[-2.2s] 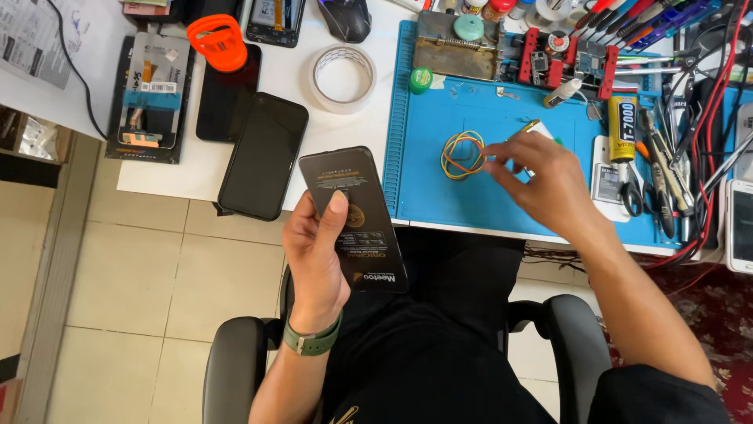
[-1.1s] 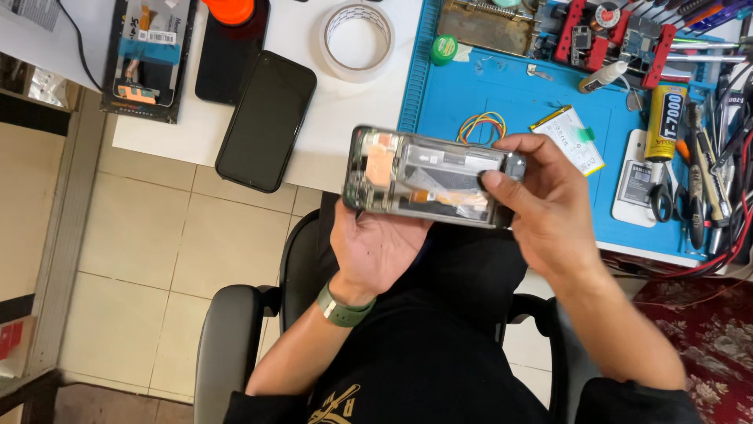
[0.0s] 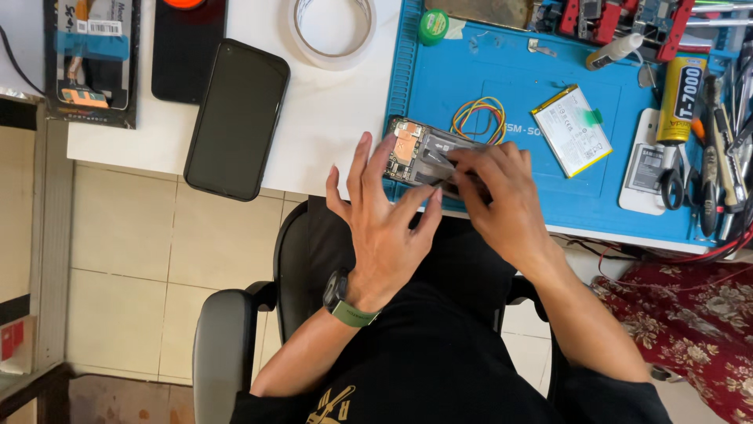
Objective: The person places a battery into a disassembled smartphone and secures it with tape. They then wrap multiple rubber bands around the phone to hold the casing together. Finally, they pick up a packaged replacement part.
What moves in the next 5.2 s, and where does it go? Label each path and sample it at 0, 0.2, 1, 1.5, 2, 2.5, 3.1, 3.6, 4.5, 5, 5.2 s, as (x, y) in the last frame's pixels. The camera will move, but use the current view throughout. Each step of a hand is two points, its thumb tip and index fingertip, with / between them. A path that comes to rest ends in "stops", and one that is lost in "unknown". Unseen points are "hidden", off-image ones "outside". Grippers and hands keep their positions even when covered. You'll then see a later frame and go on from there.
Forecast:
disassembled smartphone: (447, 164) (448, 161) (440, 154) (435, 149) (435, 150) (434, 149) (433, 153) (435, 155) (446, 155) (445, 159) (449, 161)
left hand: (438, 192)/(431, 200) (442, 199)/(444, 203) (404, 194)/(408, 193) (407, 184)/(383, 189) (409, 183)/(386, 190) (411, 181)/(386, 188) (435, 194)/(441, 186) (437, 194)/(452, 185) (434, 187)/(425, 168) (412, 186)/(457, 141) (419, 172)/(473, 142)
right hand: (459, 178)/(450, 156) (475, 171)/(467, 153) (432, 176)/(419, 169) (432, 171)/(411, 162) (437, 171)/(412, 163) (430, 172)/(410, 165) (453, 176)/(449, 148) (459, 179)/(454, 155) (441, 174)/(441, 148) (457, 198)/(448, 166) (483, 193)/(472, 165)

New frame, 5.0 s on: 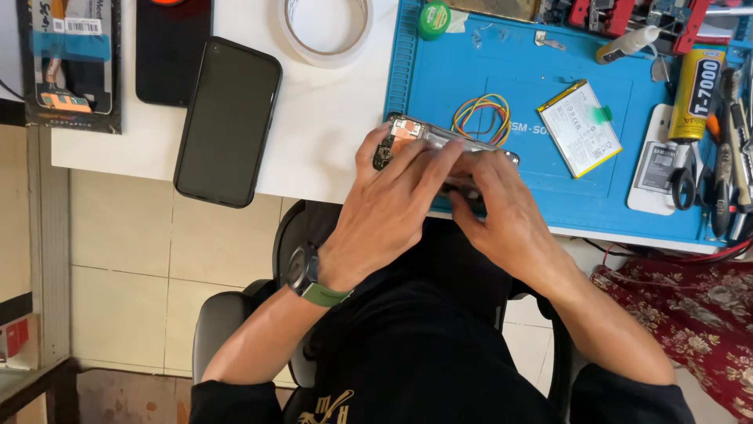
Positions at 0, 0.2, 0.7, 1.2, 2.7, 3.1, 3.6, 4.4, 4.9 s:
left hand: (411, 191)/(459, 145) (419, 177)/(476, 147) (420, 179)/(470, 161) (417, 178)/(442, 186) (432, 188)/(433, 196) (468, 232)/(488, 182) (456, 233)/(478, 174) (441, 189)/(468, 182) (446, 216)/(459, 156)
right hand: (459, 202)/(449, 170) (485, 197)/(474, 169) (449, 194)/(473, 182) (484, 201)/(474, 178) (486, 213)/(480, 192) (538, 193)/(534, 173) (495, 213)/(495, 186) (473, 210)/(476, 207) (473, 210)/(477, 205)

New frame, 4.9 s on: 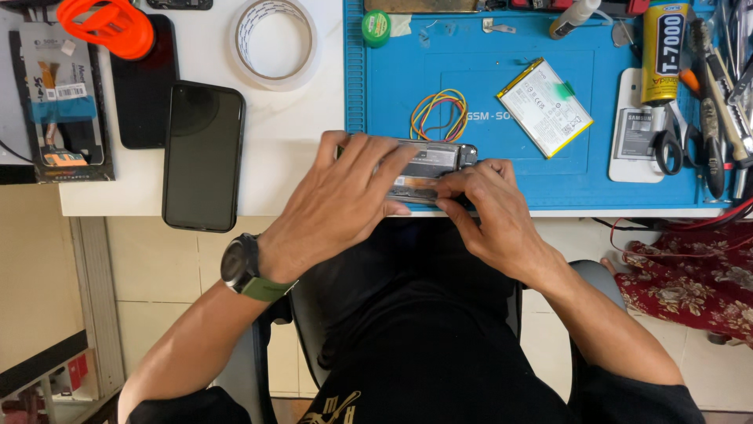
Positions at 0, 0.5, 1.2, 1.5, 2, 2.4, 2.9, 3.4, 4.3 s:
left hand: (414, 213)/(412, 153) (376, 172)/(386, 193) (404, 208)/(404, 180) (398, 200)/(400, 194) (375, 188)/(403, 193) (380, 187)/(393, 201) (379, 197)/(397, 206) (398, 204)/(401, 208) (385, 199)/(383, 205)
right hand: (444, 204)/(445, 198) (456, 190)/(451, 204) (450, 208)/(444, 211) (452, 211)/(448, 202) (446, 205)/(441, 194) (448, 209)/(435, 210) (441, 215)/(437, 213) (445, 211)/(435, 213) (443, 207)/(433, 197)

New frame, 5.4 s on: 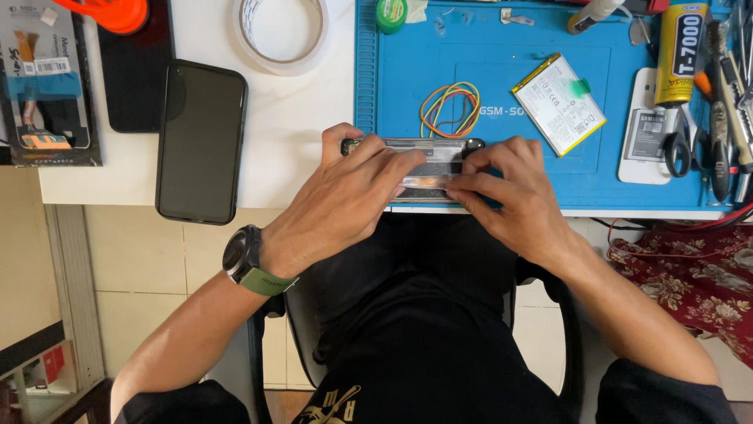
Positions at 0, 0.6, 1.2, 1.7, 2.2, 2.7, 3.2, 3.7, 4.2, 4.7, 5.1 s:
left hand: (399, 183)/(419, 165) (412, 178)/(426, 164) (401, 194)/(421, 177) (391, 206)/(414, 208) (394, 201)/(412, 205) (419, 224)/(411, 200) (426, 223)/(428, 189) (411, 223)/(413, 183) (419, 231)/(435, 170) (410, 225)/(424, 171) (410, 211)/(430, 175)
right hand: (449, 198)/(450, 191) (448, 198)/(448, 194) (446, 196)/(444, 196) (445, 201)/(445, 203) (446, 200)/(443, 202) (454, 203)/(447, 186) (453, 208)/(449, 191) (453, 210)/(447, 196) (466, 219)/(451, 171) (484, 214)/(459, 160) (462, 217)/(446, 183)

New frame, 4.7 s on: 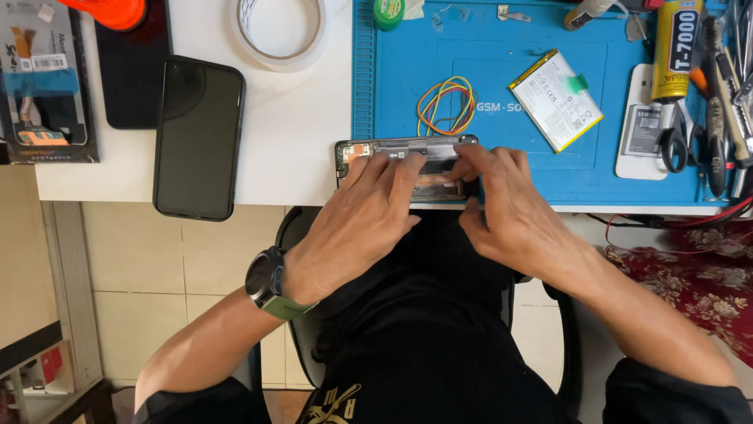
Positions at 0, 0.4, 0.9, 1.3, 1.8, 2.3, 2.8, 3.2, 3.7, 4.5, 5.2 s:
white phone battery with green tab: (555, 100) (555, 100) (551, 104) (443, 198) (425, 178) (421, 178) (415, 174) stops
left hand: (408, 221)/(421, 167) (408, 207)/(428, 170) (438, 240)/(460, 212) (441, 254)/(458, 230) (437, 256)/(452, 236) (441, 257)/(450, 235) (442, 255)/(451, 235) (442, 254)/(449, 237) (440, 257)/(445, 239) (438, 259)/(443, 239) (407, 226)/(395, 204)
right hand: (481, 209)/(456, 155) (460, 213)/(444, 178) (539, 143)/(597, 88) (459, 242)/(456, 199) (437, 210)/(439, 183) (448, 209)/(439, 190) (444, 210)/(436, 197) (448, 211)/(441, 191) (450, 212)/(446, 191) (447, 202)/(442, 181) (454, 218)/(452, 147)

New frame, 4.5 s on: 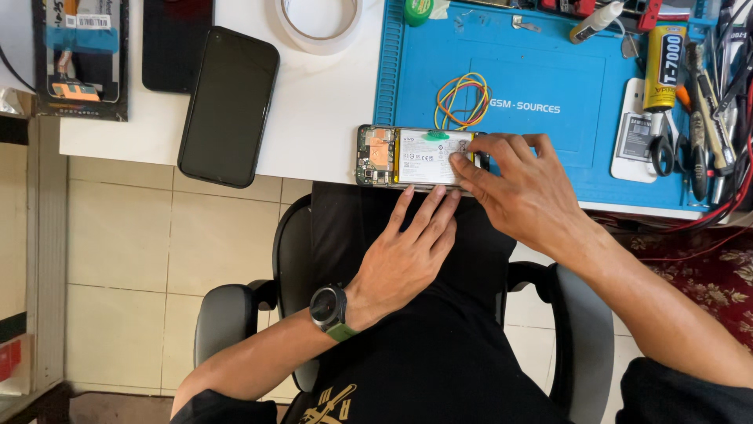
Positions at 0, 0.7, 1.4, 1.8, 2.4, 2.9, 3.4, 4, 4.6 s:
disassembled smartphone: (424, 158) (424, 158) (420, 175) (445, 170) (443, 153) (460, 209) (464, 217) (458, 226) (460, 223)
white phone battery with green tab: (437, 158) (435, 157) (439, 188) (466, 190) (462, 180) (468, 233) (464, 241) (456, 247) (455, 246)
left hand: (449, 240)/(455, 222) (424, 204)/(414, 183) (400, 225)/(390, 188) (421, 226)/(404, 187) (427, 199)/(408, 175) (446, 220)/(435, 203) (448, 232)/(441, 207) (438, 238)/(432, 213) (440, 242)/(432, 209)
right hand: (461, 186)/(458, 167) (466, 204)/(471, 133) (445, 256)/(487, 163) (458, 257)/(525, 177) (451, 234)/(511, 176) (529, 180)/(508, 163) (480, 208)/(491, 197) (493, 193)/(499, 155) (489, 204)/(494, 195)

